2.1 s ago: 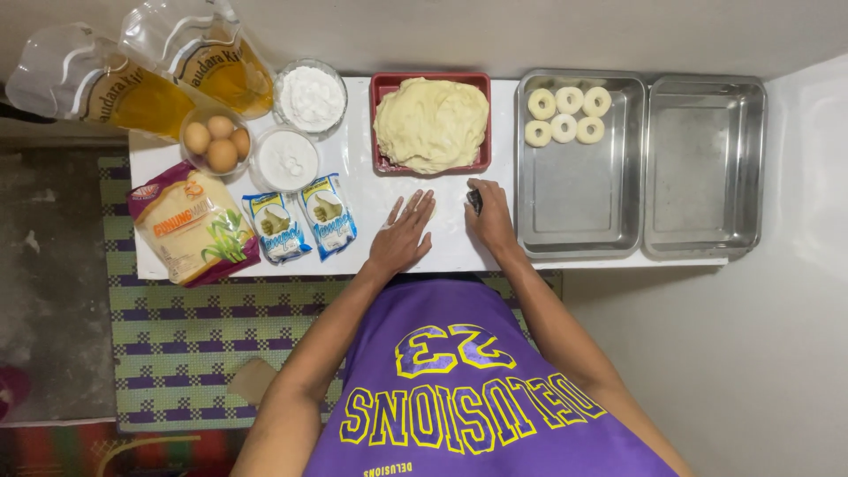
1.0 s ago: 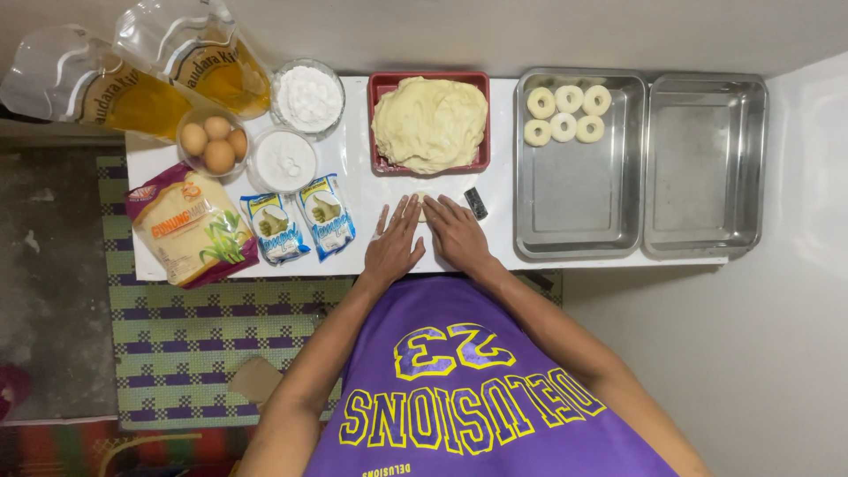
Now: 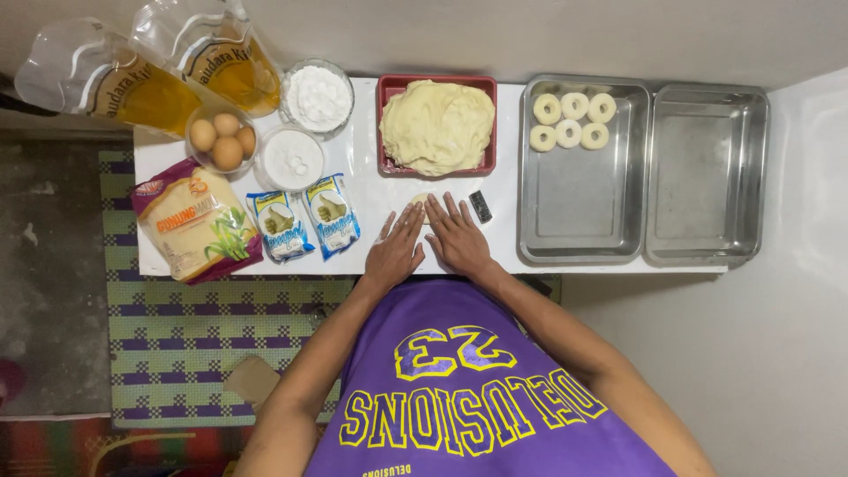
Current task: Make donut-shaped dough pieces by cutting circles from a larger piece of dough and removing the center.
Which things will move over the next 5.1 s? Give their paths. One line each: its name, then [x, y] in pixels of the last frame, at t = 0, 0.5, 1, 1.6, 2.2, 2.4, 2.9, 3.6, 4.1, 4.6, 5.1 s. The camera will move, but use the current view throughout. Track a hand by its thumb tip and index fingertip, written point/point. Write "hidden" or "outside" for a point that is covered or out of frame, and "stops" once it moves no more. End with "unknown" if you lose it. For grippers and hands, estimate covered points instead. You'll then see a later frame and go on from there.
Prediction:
left hand: [420, 244]/[421, 209] [420, 236]/[420, 203] [418, 234]/[423, 200] [415, 233]/[423, 202] [413, 232]/[420, 199] [413, 232]/[420, 200] [412, 244]/[423, 217] [411, 240]/[421, 222] [398, 219]/[405, 204] [414, 214]/[413, 198] [420, 215]/[414, 195]
right hand: [427, 236]/[427, 202] [429, 229]/[430, 196] [428, 227]/[428, 195] [424, 231]/[427, 197] [423, 235]/[425, 200] [424, 236]/[425, 202] [429, 234]/[429, 203] [432, 226]/[431, 194] [435, 208]/[436, 188] stops

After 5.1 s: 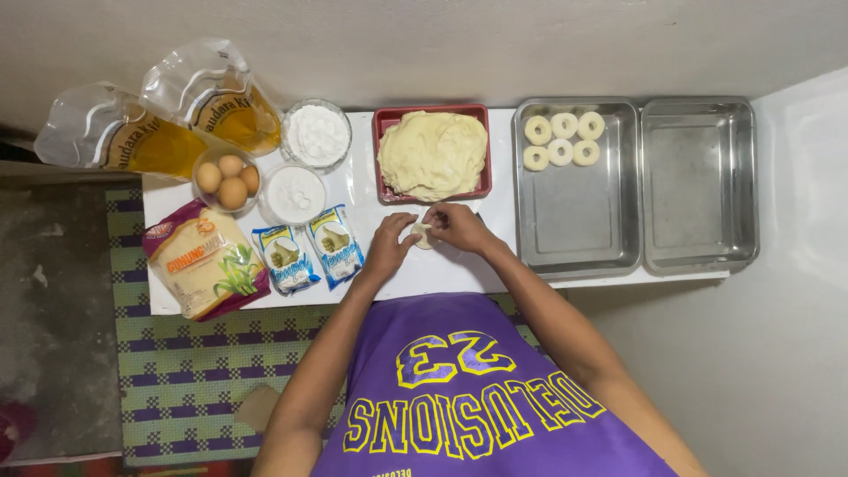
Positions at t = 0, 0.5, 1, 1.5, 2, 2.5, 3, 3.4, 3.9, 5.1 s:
right hand: [430, 231]/[428, 222] [450, 213]/[449, 208] [456, 229]/[450, 218] [441, 240]/[441, 214] [437, 238]/[438, 217] [440, 232]/[438, 222] [446, 229]/[445, 220] [440, 228]/[440, 220] [439, 222]/[437, 213] [466, 226]/[475, 209]

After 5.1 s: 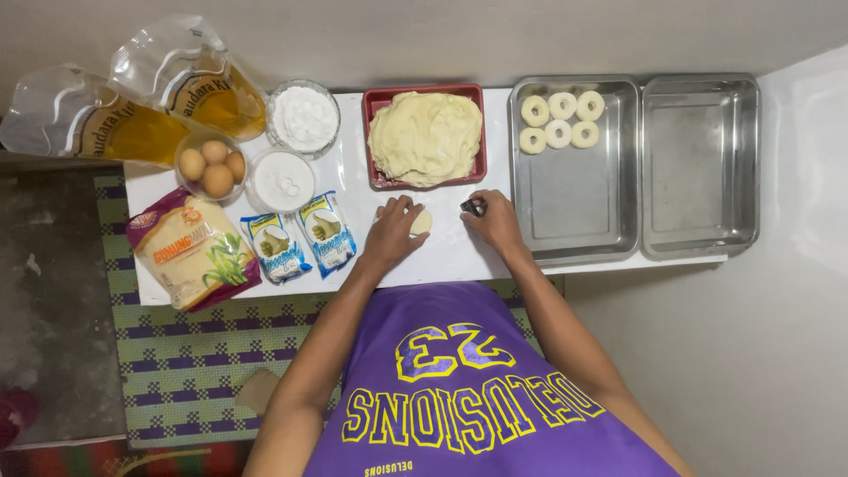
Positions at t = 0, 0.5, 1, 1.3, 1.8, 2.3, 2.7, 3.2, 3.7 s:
small black dough cutter: [473, 207] [475, 208] [454, 212] [449, 213] [461, 215] [463, 214] [447, 213] [424, 218] [425, 218]
right hand: [462, 217]/[471, 199] [464, 213]/[471, 198] [463, 213]/[459, 194] [452, 220]/[451, 199] [447, 221]/[453, 213] [452, 222]/[455, 210] [441, 222]/[445, 204] [428, 226]/[421, 206] [428, 228]/[419, 207]

